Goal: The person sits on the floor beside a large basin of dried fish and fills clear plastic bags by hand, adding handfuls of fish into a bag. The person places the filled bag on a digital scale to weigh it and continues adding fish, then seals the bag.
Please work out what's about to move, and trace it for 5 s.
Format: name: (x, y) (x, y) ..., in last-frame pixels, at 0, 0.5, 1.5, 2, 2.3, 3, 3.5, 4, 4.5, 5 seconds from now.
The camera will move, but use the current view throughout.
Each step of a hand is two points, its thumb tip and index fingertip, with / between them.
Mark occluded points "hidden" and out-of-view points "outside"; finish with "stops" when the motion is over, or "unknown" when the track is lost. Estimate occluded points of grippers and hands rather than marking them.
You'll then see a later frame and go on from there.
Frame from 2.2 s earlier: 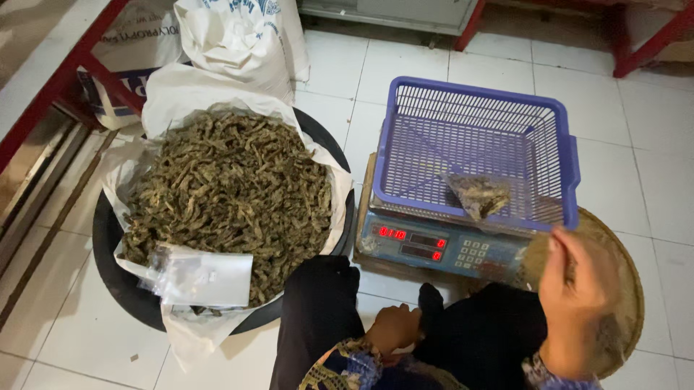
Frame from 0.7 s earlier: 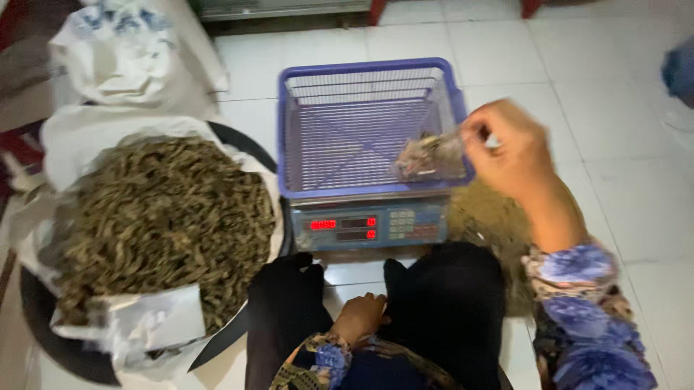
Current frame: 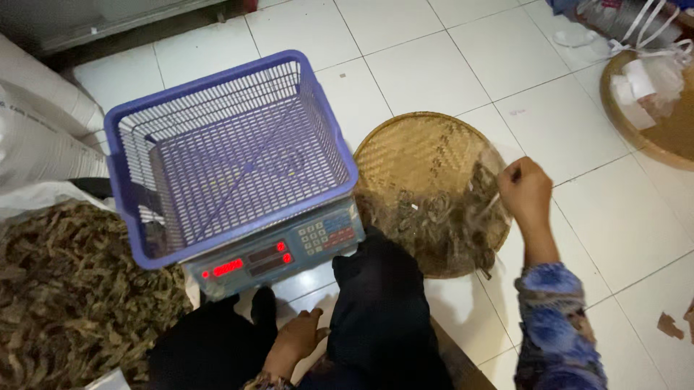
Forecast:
clear plastic bag of dried fish: (484, 195) (478, 208) hidden hidden hidden hidden hidden hidden hidden hidden
clear plastic bag with small white label: outside outside outside outside outside (113, 355) (192, 341) (257, 330) (232, 359) outside
left hand: (327, 331)/(319, 314) (317, 329)/(309, 314) (156, 360)/(156, 352) (153, 370)/(105, 384) (116, 388)/(112, 387) (176, 347)/(174, 341) (273, 342)/(284, 329) (286, 337)/(278, 341) (259, 319)/(284, 322) (255, 352)/(254, 344)
right hand: (507, 168)/(511, 172) (457, 214)/(458, 215) unknown

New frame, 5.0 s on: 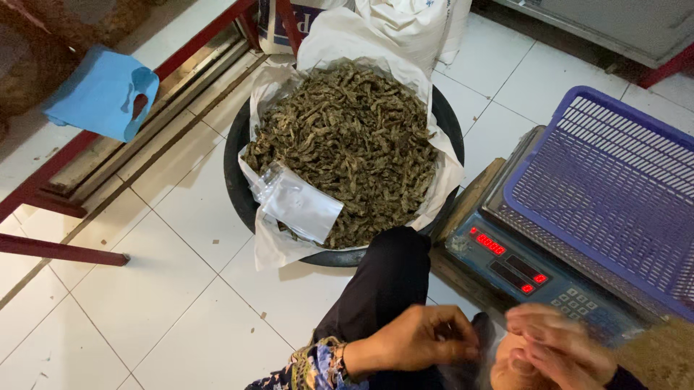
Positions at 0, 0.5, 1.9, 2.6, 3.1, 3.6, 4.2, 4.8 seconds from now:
clear plastic bag with small white label: (486, 349) (458, 223) (409, 253) (440, 236) (421, 161) (381, 159) (345, 160) (347, 160)
left hand: (471, 351)/(470, 343) (462, 274)/(460, 267) (353, 234)/(375, 199) (419, 229)/(419, 194) (413, 165)/(412, 144) (369, 134)/(361, 130) (295, 125)/(338, 128) (293, 126)/(329, 130)
right hand: (519, 347)/(530, 336) (481, 305)/(482, 288) (427, 310)/(423, 278) (432, 288)/(436, 251) (412, 203)/(411, 163) (387, 196)/(372, 171) (387, 169)/(389, 158) (399, 187)/(396, 182)

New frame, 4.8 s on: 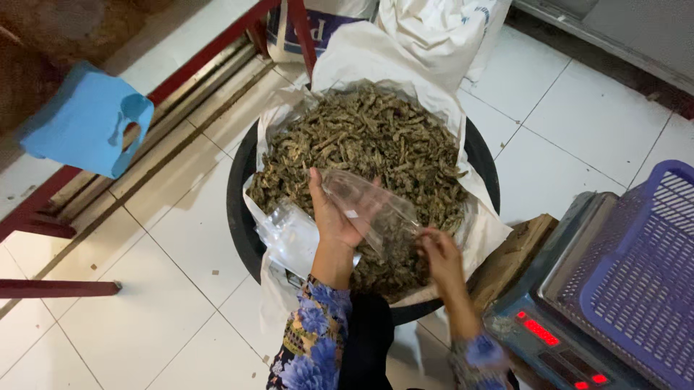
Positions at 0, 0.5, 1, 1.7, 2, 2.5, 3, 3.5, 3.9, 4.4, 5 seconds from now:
clear plastic bag with small white label: (371, 210) (395, 218) (369, 209) (365, 203) (381, 205) (390, 216) (368, 206) (356, 213) (362, 215) (370, 214) (363, 212)
dried fish piece: (410, 231) (424, 239) hidden hidden hidden hidden hidden hidden hidden hidden hidden
dried fish piece: hidden hidden hidden (436, 233) (474, 257) (398, 219) (366, 204) (346, 204) (352, 204) (360, 203) (353, 201)
dried fish piece: hidden hidden hidden hidden hidden hidden hidden hidden (447, 223) (433, 255) (419, 258)
left hand: (311, 174)/(350, 170) (336, 177)/(367, 178) (308, 179)/(344, 167) (306, 175)/(348, 164) (317, 177)/(353, 163) (347, 187)/(377, 172) (307, 183)/(335, 176) (297, 189)/(327, 181) (305, 185)/(334, 175) (313, 182)/(347, 171) (305, 183)/(339, 170)
right hand: (426, 236)/(422, 228) (435, 257)/(447, 239) (427, 219)/(435, 207) (468, 253)/(469, 247) (517, 293)/(522, 287) (429, 266)/(424, 247) (516, 223)/(505, 204) (440, 220)/(467, 207) (442, 218)/(459, 212) (448, 247)/(456, 236) (425, 247)/(428, 243)

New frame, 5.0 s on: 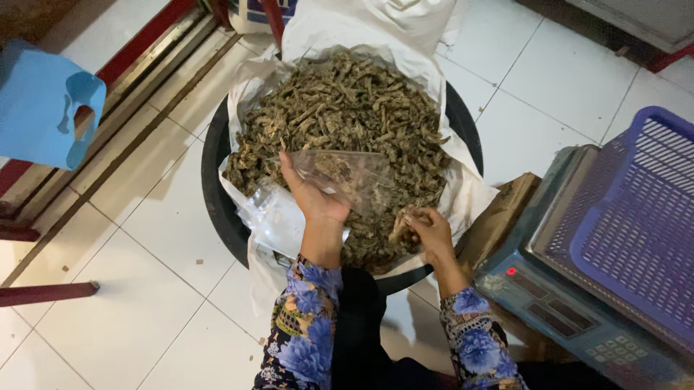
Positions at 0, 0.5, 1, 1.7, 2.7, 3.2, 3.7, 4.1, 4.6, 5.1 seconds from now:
clear plastic bag with small white label: (345, 181) (347, 183) (330, 179) (316, 179) (316, 185) (318, 186) (328, 186) stops
dried fish piece: (403, 224) (453, 240) (341, 182) hidden hidden hidden hidden hidden hidden hidden
left hand: (283, 153)/(317, 139) (280, 162)/(316, 138) (258, 166)/(298, 142) (247, 166)/(280, 141) (245, 169)/(283, 145) (245, 169)/(285, 146) (259, 168)/(296, 146) (256, 168)/(296, 147) (258, 169)/(296, 147) (259, 168)/(302, 146)
right hand: (409, 213)/(411, 209) (472, 249)/(468, 234) (415, 204)/(400, 187) (399, 205)/(398, 201) (381, 232)/(379, 215) (396, 220)/(395, 214) (410, 225)/(409, 213) (399, 229)/(401, 215) (419, 224)/(412, 207) (392, 203)/(398, 189)

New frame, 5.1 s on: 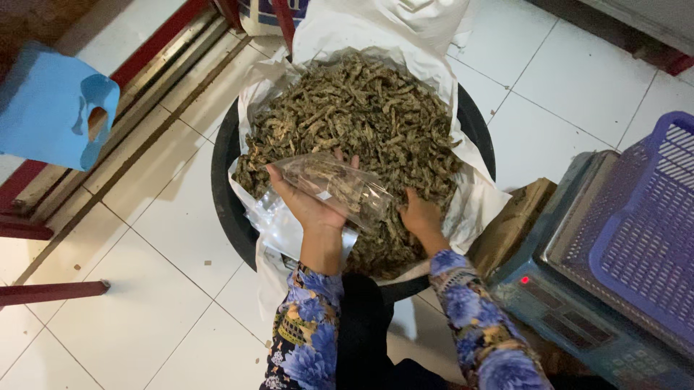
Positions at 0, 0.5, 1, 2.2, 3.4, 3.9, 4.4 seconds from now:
dried fish piece: hidden (409, 204) (398, 221) (390, 214) (359, 214) (354, 198) (351, 199)
left hand: (268, 170)/(311, 148) (270, 168)/(315, 149) (270, 169)/(315, 150) (271, 168)/(317, 151) (284, 174)/(328, 149) (280, 174)/(323, 153) (280, 175)/(321, 153)
right hand: (401, 206)/(407, 192) (417, 191)/(423, 190) (411, 228)/(419, 224) (398, 220)/(400, 210) (385, 221)/(385, 211) (393, 208)/(391, 190) (429, 223)/(435, 201)

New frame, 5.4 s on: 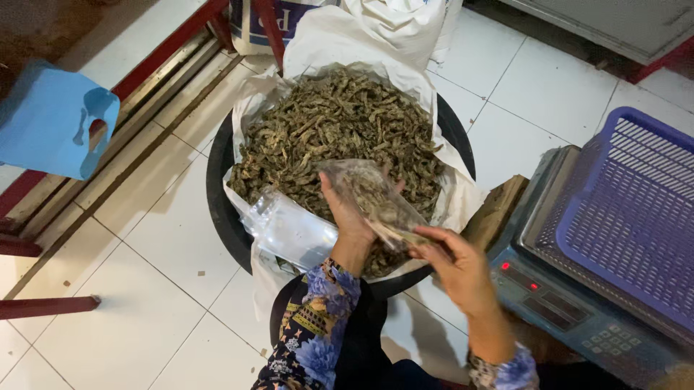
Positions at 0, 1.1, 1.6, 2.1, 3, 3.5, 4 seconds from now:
clear plastic bag with small white label: (369, 200) (341, 193) (333, 193) (339, 193) (338, 180) (336, 187) (334, 188)
dried fish piece: (397, 233) (358, 213) (348, 211) (358, 211) hidden hidden hidden
dried fish piece: hidden hidden hidden (397, 221) (346, 186) hidden hidden
left hand: (319, 176)/(359, 159) (282, 176)/(331, 152) (270, 176)/(316, 152) (280, 177)/(327, 155) (297, 176)/(331, 149) (275, 181)/(316, 155) (277, 178)/(322, 155)
right hand: (422, 249)/(417, 230) (447, 196)/(438, 188) (376, 218)/(386, 209) (414, 221)/(413, 213) (369, 206)/(366, 185) (453, 171)/(449, 166) (417, 201)/(423, 203)

